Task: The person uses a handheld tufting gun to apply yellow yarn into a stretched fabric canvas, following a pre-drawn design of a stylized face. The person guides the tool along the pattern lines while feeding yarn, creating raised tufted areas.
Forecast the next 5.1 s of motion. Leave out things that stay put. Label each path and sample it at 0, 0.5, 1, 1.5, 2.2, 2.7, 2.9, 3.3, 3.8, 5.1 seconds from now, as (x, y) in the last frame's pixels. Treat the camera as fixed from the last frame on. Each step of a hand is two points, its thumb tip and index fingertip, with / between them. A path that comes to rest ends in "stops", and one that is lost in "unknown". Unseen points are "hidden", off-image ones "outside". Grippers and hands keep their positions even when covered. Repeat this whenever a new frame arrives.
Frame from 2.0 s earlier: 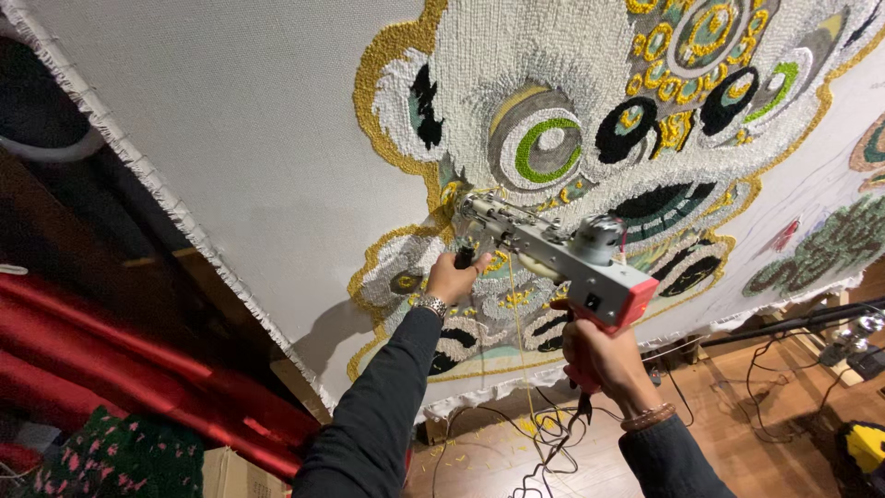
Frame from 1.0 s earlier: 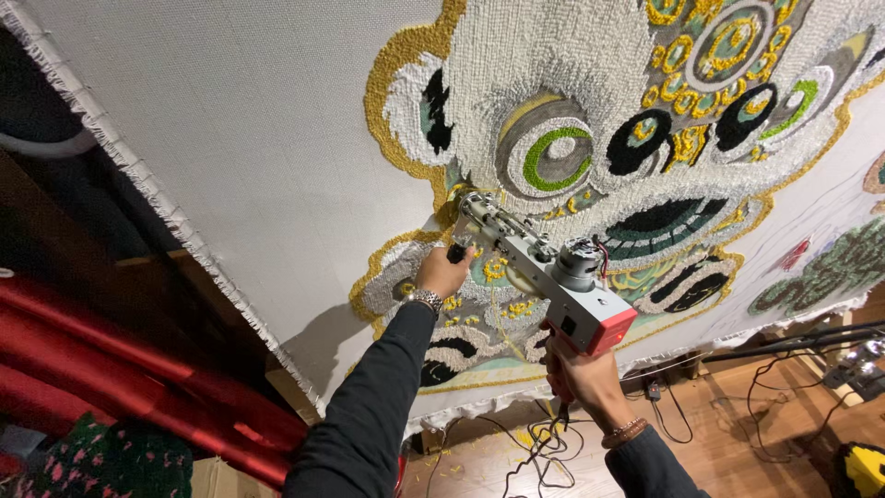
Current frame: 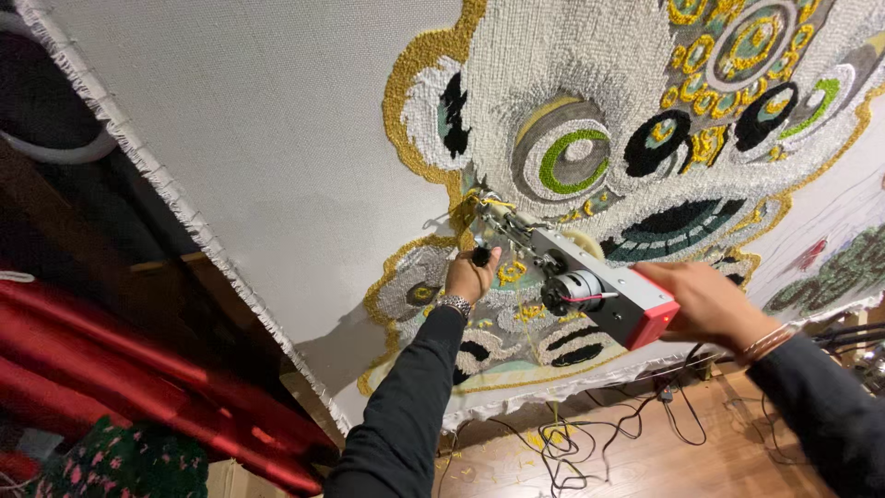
grey and red tufting gun: (581, 281) (587, 273) (598, 281) (686, 280) (691, 311) (655, 319) (642, 318) (634, 317) (636, 308) (627, 306)
left hand: (497, 250)/(489, 266) (502, 249)/(491, 262) (516, 264)/(510, 273) (570, 283)/(581, 286) (496, 249)/(487, 221) (473, 226)/(483, 192) (472, 234)/(482, 200) (517, 302)/(513, 273) (540, 293)/(540, 299) (533, 295)/(538, 296)
right hand: (640, 322)/(623, 266) (666, 280)/(644, 251) (664, 276)/(632, 239) (727, 340)/(728, 304) (709, 393)/(681, 354) (669, 399)/(642, 358) (655, 396)/(632, 361) (658, 403)/(626, 365) (651, 387)/(624, 352) (645, 379)/(638, 361)

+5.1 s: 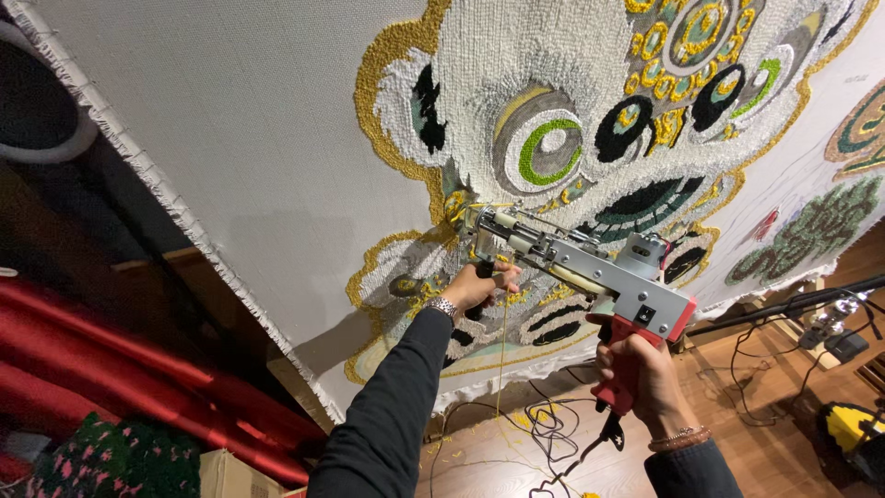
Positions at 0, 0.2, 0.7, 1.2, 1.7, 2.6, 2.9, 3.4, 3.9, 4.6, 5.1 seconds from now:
grey and red tufting gun: (602, 277) (609, 277) (607, 275) (600, 270) (600, 269) (557, 256) (559, 254) (562, 249) (560, 256) (541, 251) (549, 255)
left hand: (512, 273)/(517, 275) (515, 273)/(519, 278) (513, 278)/(515, 286) (511, 274)/(512, 283) (513, 276)/(510, 283) (472, 242)/(461, 255) (471, 241)/(461, 256) (470, 237)/(462, 254) (476, 238)/(469, 248) (475, 237)/(474, 245) (478, 229)/(475, 240)
right hand: (621, 343)/(614, 327) (625, 347)/(613, 325) (626, 345)/(620, 327) (621, 336)/(616, 327) (619, 336)/(612, 322) (554, 307)/(543, 301) (552, 310)/(543, 303) (556, 307)/(544, 302) (562, 314)/(553, 303) (568, 312)/(574, 303) (586, 304)/(585, 274)

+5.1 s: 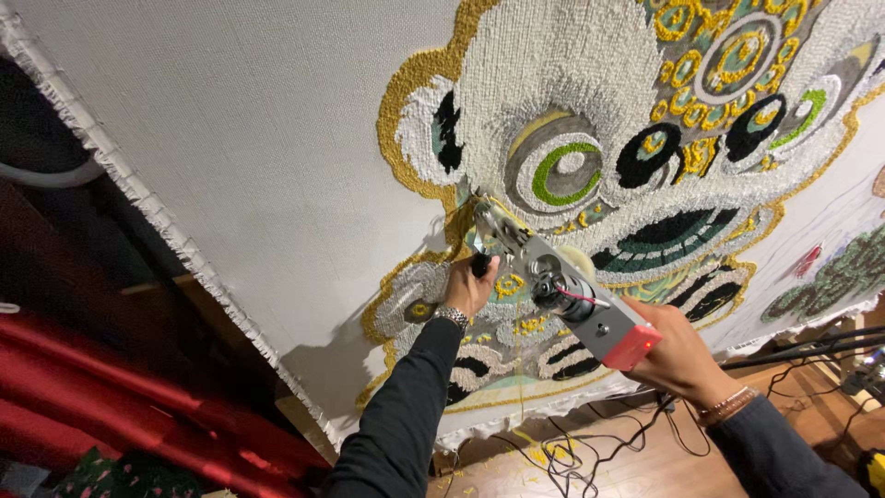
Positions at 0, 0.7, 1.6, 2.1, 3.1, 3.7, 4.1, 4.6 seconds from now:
grey and red tufting gun: (568, 290) (571, 289) (662, 289) (656, 305) (640, 335) (643, 343) (632, 337) (629, 332)
left hand: (495, 258)/(491, 270) (494, 263)/(489, 272) (558, 286)/(542, 253) (545, 299)/(551, 300) (480, 240)/(487, 243) (501, 288)/(496, 279) (542, 315)/(537, 313) (534, 311)/(536, 311)
right hand: (608, 348)/(607, 315) (619, 353)/(610, 297) (683, 369)/(659, 326) (680, 381)/(650, 346) (653, 422)/(626, 382) (655, 430)/(628, 393) (651, 427)/(612, 391) (643, 415)/(613, 382)

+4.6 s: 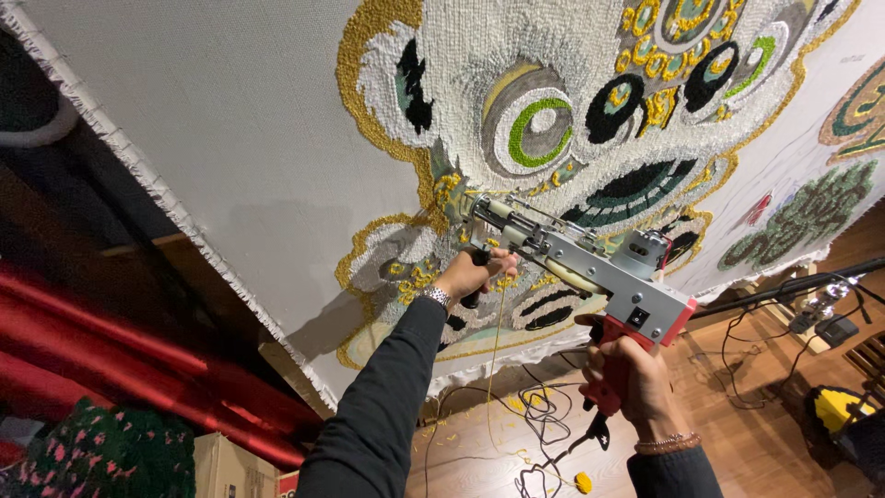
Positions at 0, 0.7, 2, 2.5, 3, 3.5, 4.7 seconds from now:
grey and red tufting gun: (599, 275) (587, 261) (545, 236) (551, 236) (537, 234) (540, 232) (643, 231)
left hand: (510, 261)/(512, 263) (501, 252)/(505, 258) (466, 222)/(455, 232) (471, 218)/(459, 230) (479, 209)/(474, 229) (480, 207)/(483, 220) (539, 237)/(547, 241)
right hand: (610, 347)/(584, 321) (598, 328)/(572, 306) (537, 291)/(525, 287) (541, 291)/(529, 286) (573, 283)/(578, 262) (585, 279)/(587, 251) (674, 298)/(651, 265)

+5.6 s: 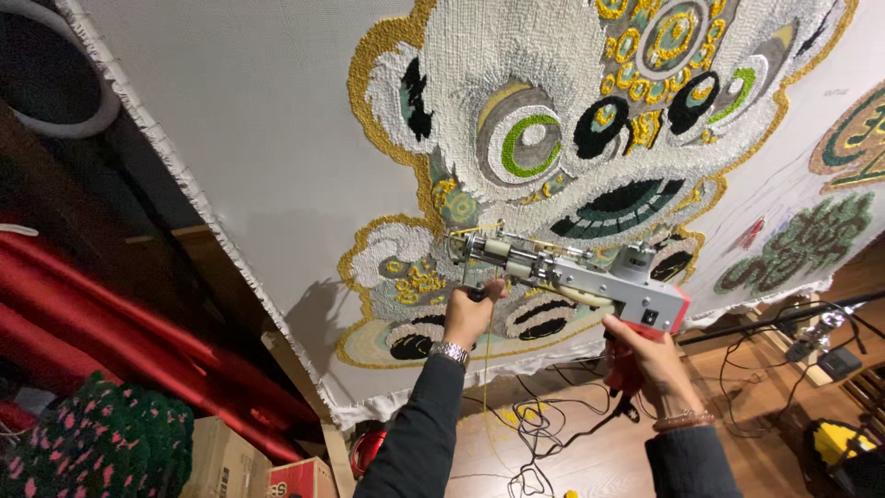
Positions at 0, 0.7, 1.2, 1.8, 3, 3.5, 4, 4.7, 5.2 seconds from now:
grey and red tufting gun: (592, 286) (611, 325) (634, 328) (604, 303) (573, 276) (573, 275) (572, 270) (567, 263) (539, 247)
left hand: (504, 282)/(503, 287) (515, 338)/(510, 344) (531, 339)/(530, 342) (509, 312)/(508, 308) (489, 281)/(488, 282) (491, 279)/(485, 280) (491, 276)/(489, 276) (485, 269)/(490, 269) (468, 246)/(451, 263)
right hand: (607, 318)/(613, 329) (638, 365)/(641, 376) (667, 370)/(659, 384) (636, 349)/(627, 353) (581, 321)/(572, 326) (577, 319)/(578, 322) (578, 313)/(577, 316) (572, 305)/(576, 308) (545, 285)/(557, 278)

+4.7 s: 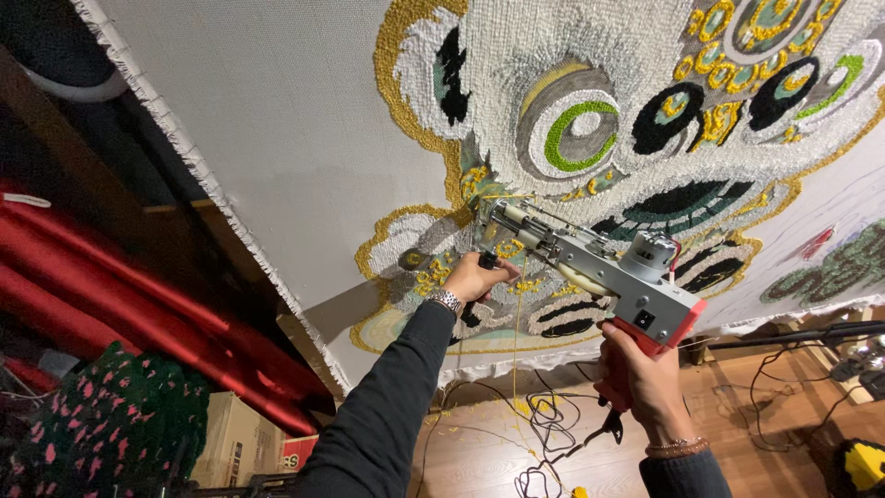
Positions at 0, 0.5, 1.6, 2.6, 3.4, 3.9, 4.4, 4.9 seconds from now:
grey and red tufting gun: (604, 275) (574, 255) (553, 248) (553, 252) (630, 272) (622, 288) (638, 299) (636, 303)
left hand: (508, 272)/(513, 272) (491, 244)/(471, 261) (479, 228)/(453, 229) (473, 226)/(451, 231) (544, 263)/(547, 266) (526, 277)/(529, 280) (484, 204)/(493, 211) (492, 231)/(494, 238)
right hand: (608, 327)/(611, 331) (580, 305)/(594, 296) (579, 306)/(590, 294) (565, 318)/(571, 294) (649, 343)/(623, 324) (630, 360)/(604, 339) (641, 374)/(618, 357) (641, 378)/(619, 356)

